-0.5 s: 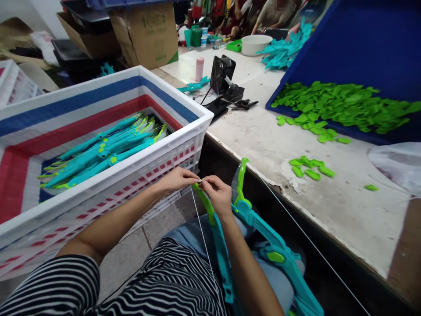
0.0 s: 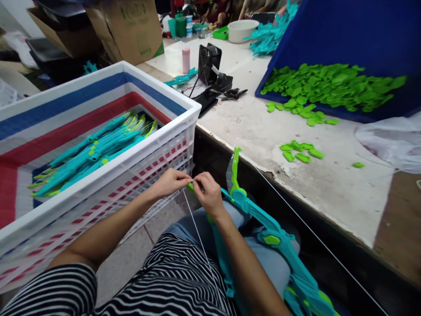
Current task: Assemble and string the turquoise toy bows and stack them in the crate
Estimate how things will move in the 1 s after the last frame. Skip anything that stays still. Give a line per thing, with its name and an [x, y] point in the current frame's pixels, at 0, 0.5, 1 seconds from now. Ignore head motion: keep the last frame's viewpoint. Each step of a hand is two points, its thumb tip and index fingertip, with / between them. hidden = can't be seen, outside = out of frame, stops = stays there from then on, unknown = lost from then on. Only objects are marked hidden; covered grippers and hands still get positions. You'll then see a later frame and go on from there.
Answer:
turquoise toy bow: [225, 263] [235, 271] [242, 297]
turquoise toy bow: [272, 237] [272, 237] [274, 246]
left hand: [192, 181]/[194, 185] [178, 176]/[182, 175] [229, 264]/[238, 259]
right hand: [195, 180]/[193, 185] [218, 191]/[217, 188] [253, 225]/[258, 210]

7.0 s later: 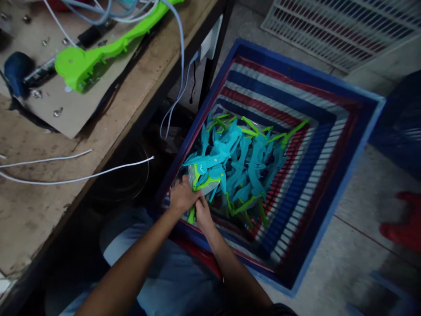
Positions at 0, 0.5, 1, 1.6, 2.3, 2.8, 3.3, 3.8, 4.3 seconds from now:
turquoise toy bow: [219, 158] [220, 155] [204, 189] hidden hidden outside outside outside outside
left hand: [202, 191]/[188, 179] [196, 199]/[187, 186] outside/[130, 269] unknown

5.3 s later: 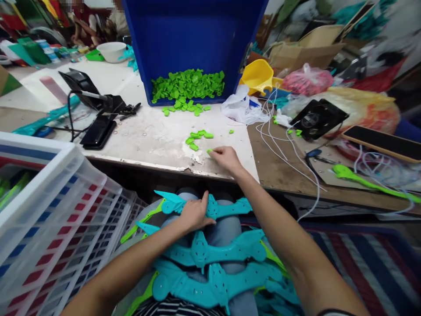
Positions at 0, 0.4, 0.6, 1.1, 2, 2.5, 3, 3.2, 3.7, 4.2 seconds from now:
small green plastic cap: [210, 152] [226, 164] [226, 165] [213, 205] [210, 206] hidden hidden hidden hidden hidden
small green plastic cap: hidden hidden hidden hidden hidden hidden [214, 164] [214, 164] [210, 212] [210, 215]
left hand: [214, 222]/[208, 192] [213, 219]/[208, 189] [207, 216]/[206, 190] [211, 191]/[210, 198] [209, 200]/[209, 192] [202, 209]/[210, 198] [212, 211]/[208, 206] [215, 205]/[211, 205] [214, 203]/[210, 206] [214, 212]/[209, 203]
right hand: [210, 151]/[210, 156] [228, 161]/[231, 165] [226, 168]/[222, 164] [214, 209]/[208, 202] [209, 202]/[208, 194] [198, 149]/[195, 150] [223, 163]/[217, 157] [217, 167]/[213, 165] [213, 220]/[208, 213] [208, 215]/[212, 196]

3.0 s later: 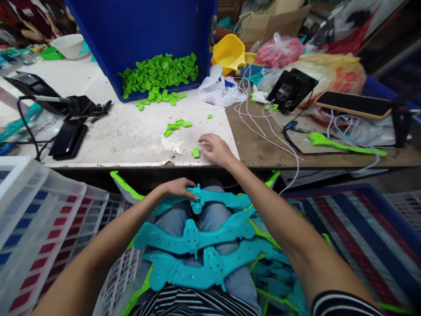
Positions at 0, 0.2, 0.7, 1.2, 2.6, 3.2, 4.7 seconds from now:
turquoise toy bow: [197, 197] [197, 199] [198, 199] [200, 197] [188, 196] [187, 198] [190, 195]
small green plastic cap: [195, 153] [195, 153] [197, 200] [199, 203] [186, 191] [186, 195] [189, 192]
white bowstring: [282, 139] [282, 139] [282, 139] [282, 139] [312, 152] [326, 165] [237, 188]
left hand: [199, 199]/[196, 195] [201, 193]/[199, 193] [200, 191]/[198, 195] [201, 200]/[197, 192] [180, 202]/[190, 195] [245, 238]/[242, 217] [176, 172]/[175, 179]
right hand: [204, 151]/[197, 146] [198, 155]/[194, 154] [201, 207]/[196, 202] [197, 204]/[199, 184] [307, 194]/[306, 198] [311, 218]/[305, 222] [285, 214]/[306, 195]

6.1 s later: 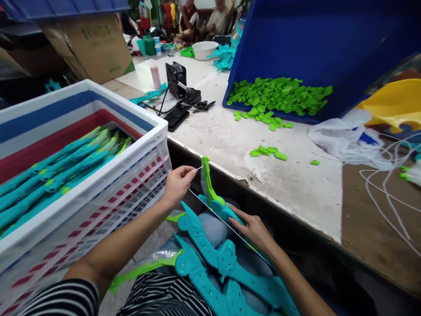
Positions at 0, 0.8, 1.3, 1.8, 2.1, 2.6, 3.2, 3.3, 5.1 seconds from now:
turquoise toy bow: [253, 241] [246, 239] [248, 236] [239, 224] [238, 223] [251, 240] [258, 249] [261, 250] [70, 129]
white bowstring: [230, 228] [238, 231] [233, 225] [227, 209] [234, 216] [260, 243] [278, 253] [281, 258] [42, 79]
left hand: [199, 169]/[196, 172] [209, 163]/[205, 161] [203, 168]/[199, 167] [201, 171]/[208, 174] [195, 162]/[195, 165] [202, 165]/[200, 167] [200, 170]/[201, 168] [199, 172]/[203, 170] [28, 156]/[14, 135]
right hand: [230, 218]/[225, 206] [231, 218]/[226, 206] [201, 165]/[202, 168] [225, 151]/[223, 152] [194, 176]/[193, 177] [202, 166]/[198, 165] [201, 167]/[198, 168] [203, 167]/[200, 171] [234, 258]/[234, 240]

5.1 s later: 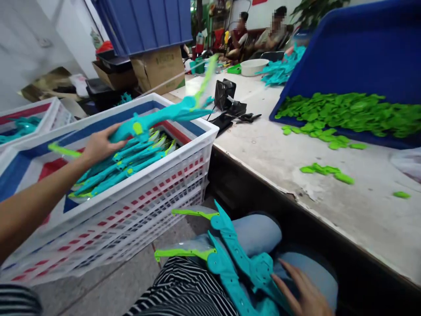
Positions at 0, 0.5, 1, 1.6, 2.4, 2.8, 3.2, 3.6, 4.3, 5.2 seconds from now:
turquoise toy bow: [138, 127] [118, 177] hidden hidden hidden hidden hidden hidden hidden hidden
turquoise toy bow: [262, 270] [262, 272] [279, 253] [279, 254] [277, 254] [282, 257] [280, 256] [286, 263] stops
turquoise toy bow: [253, 307] [253, 307] [253, 307] outside [271, 297] stops
small green plastic cap: hidden hidden [342, 179] [342, 179] [303, 253] [285, 255] [279, 257] [286, 260] hidden hidden
small green plastic cap: hidden hidden hidden hidden hidden hidden hidden hidden [360, 224] [292, 265]
left hand: [128, 140]/[122, 126] [122, 193]/[113, 195] unknown
right hand: [274, 275]/[272, 258] [261, 287]/[264, 266] [281, 267]/[288, 252] [347, 189]/[349, 186] [309, 253]/[306, 241] [283, 258]/[281, 249] [278, 258]/[288, 243] [331, 191]/[323, 186] [372, 227]/[372, 233] [290, 271]/[287, 260]

